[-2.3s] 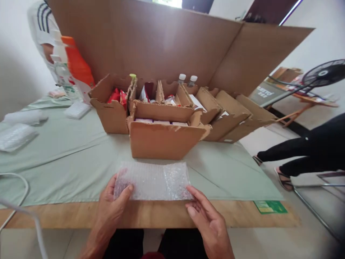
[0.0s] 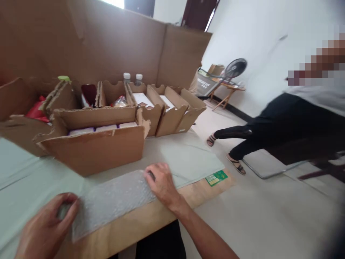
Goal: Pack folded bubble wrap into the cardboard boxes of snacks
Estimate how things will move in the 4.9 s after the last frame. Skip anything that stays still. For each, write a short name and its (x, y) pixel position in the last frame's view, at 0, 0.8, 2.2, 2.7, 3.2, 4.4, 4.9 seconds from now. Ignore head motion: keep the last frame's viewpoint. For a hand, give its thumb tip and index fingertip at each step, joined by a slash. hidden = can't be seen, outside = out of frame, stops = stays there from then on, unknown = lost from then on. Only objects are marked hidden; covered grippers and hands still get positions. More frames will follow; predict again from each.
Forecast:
long bubble wrap sheet: (112, 201) (123, 192) (110, 124) (106, 125) (106, 121) stops
cardboard box of pale purple packs: (96, 142) (96, 142) (96, 142) (96, 142) (96, 142) (108, 133) (66, 176)
left hand: (77, 199)/(77, 200) (86, 200)/(84, 186) (68, 118)/(72, 128) unknown
right hand: (147, 172)/(145, 174) (156, 174)/(151, 166) (143, 115)/(138, 120) (139, 114)/(137, 116) (130, 111)/(126, 117) (137, 143)/(137, 123) (68, 180)/(78, 145)

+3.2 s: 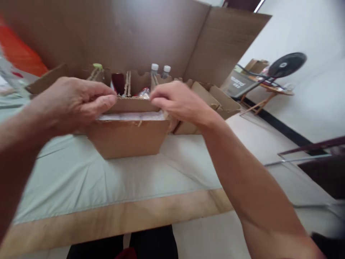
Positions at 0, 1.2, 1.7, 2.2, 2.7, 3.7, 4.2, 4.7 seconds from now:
cardboard box of pale purple packs: (131, 129) (130, 124) (88, 158) (5, 167) (45, 118) (59, 110) (59, 110) hidden
cardboard box of red snack packets: (225, 104) (225, 104) (225, 104) (225, 104) (225, 104) (225, 104) (225, 104) (221, 117)
right hand: (156, 106)/(150, 111) (164, 140)/(164, 119) (96, 162)/(106, 132) (9, 126)/(28, 106) (52, 155)/(47, 146) unknown

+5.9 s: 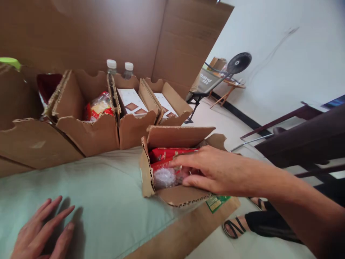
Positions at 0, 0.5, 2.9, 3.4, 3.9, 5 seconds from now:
folded bubble wrap sheet: (165, 178) (167, 179) (97, 221) (97, 221) (80, 223) (84, 230)
small folded bubble wrap: hidden hidden hidden hidden (175, 106) (81, 185)
left hand: (68, 225)/(70, 211) (72, 226)/(76, 211) (97, 218)/(81, 186) (24, 225)/(21, 198) (29, 214)/(33, 193) (66, 217)/(74, 204)
right hand: (184, 182)/(171, 182) (176, 168)/(172, 170) (165, 113)/(167, 113) unknown

